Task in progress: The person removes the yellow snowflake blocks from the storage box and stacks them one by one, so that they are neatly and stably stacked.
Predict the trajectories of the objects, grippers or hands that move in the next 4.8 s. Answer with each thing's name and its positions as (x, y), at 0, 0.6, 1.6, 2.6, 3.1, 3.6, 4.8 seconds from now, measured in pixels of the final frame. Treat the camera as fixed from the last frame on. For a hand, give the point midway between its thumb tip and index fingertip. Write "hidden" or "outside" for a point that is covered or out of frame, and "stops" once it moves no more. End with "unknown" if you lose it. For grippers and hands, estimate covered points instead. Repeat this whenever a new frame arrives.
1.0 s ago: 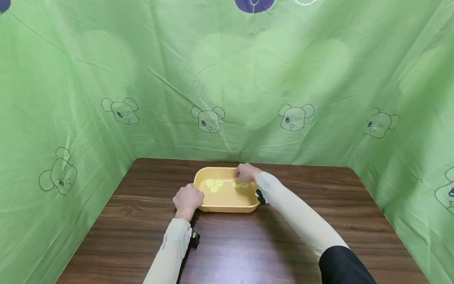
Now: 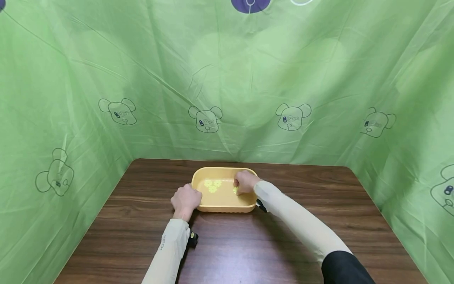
yellow snowflake block: (236, 190) (236, 190) (276, 174) (276, 192) (276, 193) (275, 193) hidden
right hand: (236, 193) (237, 191) (276, 172) (276, 190) (278, 192) (275, 188) (244, 182)

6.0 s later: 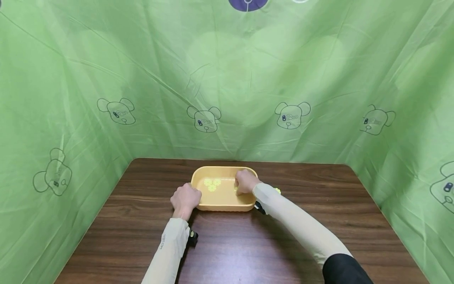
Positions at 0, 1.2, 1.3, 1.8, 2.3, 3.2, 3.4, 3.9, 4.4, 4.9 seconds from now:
yellow snowflake block: hidden (261, 167) (266, 168) (276, 185) (276, 191) stops
right hand: (237, 192) (262, 168) (266, 168) (277, 183) (278, 189) (278, 189) (278, 189) (277, 190) (266, 175) (221, 171)

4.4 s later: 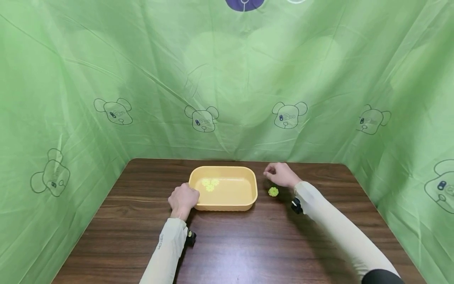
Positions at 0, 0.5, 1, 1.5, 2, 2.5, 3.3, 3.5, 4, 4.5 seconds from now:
yellow snowflake block: (210, 189) (210, 189) (210, 189) (209, 188) (211, 190) (213, 189) (262, 162) (274, 165) (274, 186) (274, 191)
right hand: (264, 175) (218, 170) (209, 186) (210, 190) (213, 191) (213, 187) (263, 161) (275, 164) (275, 185) (274, 190)

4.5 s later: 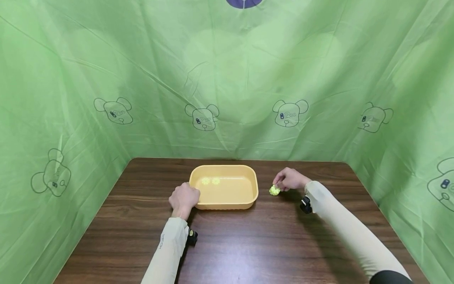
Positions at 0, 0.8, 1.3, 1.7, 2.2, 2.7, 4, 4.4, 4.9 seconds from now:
right hand: (275, 188) (275, 188) (275, 188) (274, 188) (264, 172) (223, 169) (217, 187) (219, 189) (220, 189)

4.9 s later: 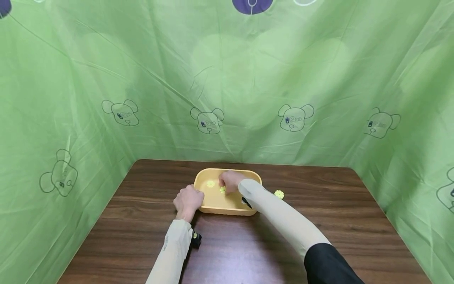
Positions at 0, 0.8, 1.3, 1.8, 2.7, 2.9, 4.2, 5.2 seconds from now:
yellow snowflake block: (223, 190) (240, 173) (266, 163) (281, 188) (278, 193) stops
right hand: (224, 192) (238, 173) (266, 162) (283, 187) (279, 191) (279, 194) (276, 197) (258, 161)

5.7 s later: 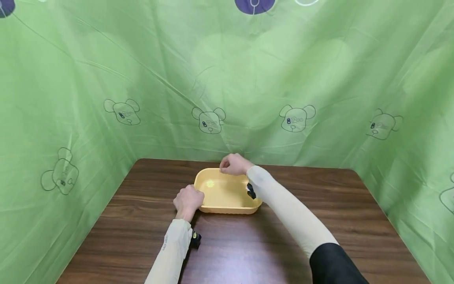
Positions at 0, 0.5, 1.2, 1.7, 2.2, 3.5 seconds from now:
yellow snowflake block: (211, 184) (211, 184) (216, 185) (216, 185) (219, 187) (280, 188)
right hand: (219, 171) (211, 188) (218, 187) (216, 187) (222, 190) (280, 187)

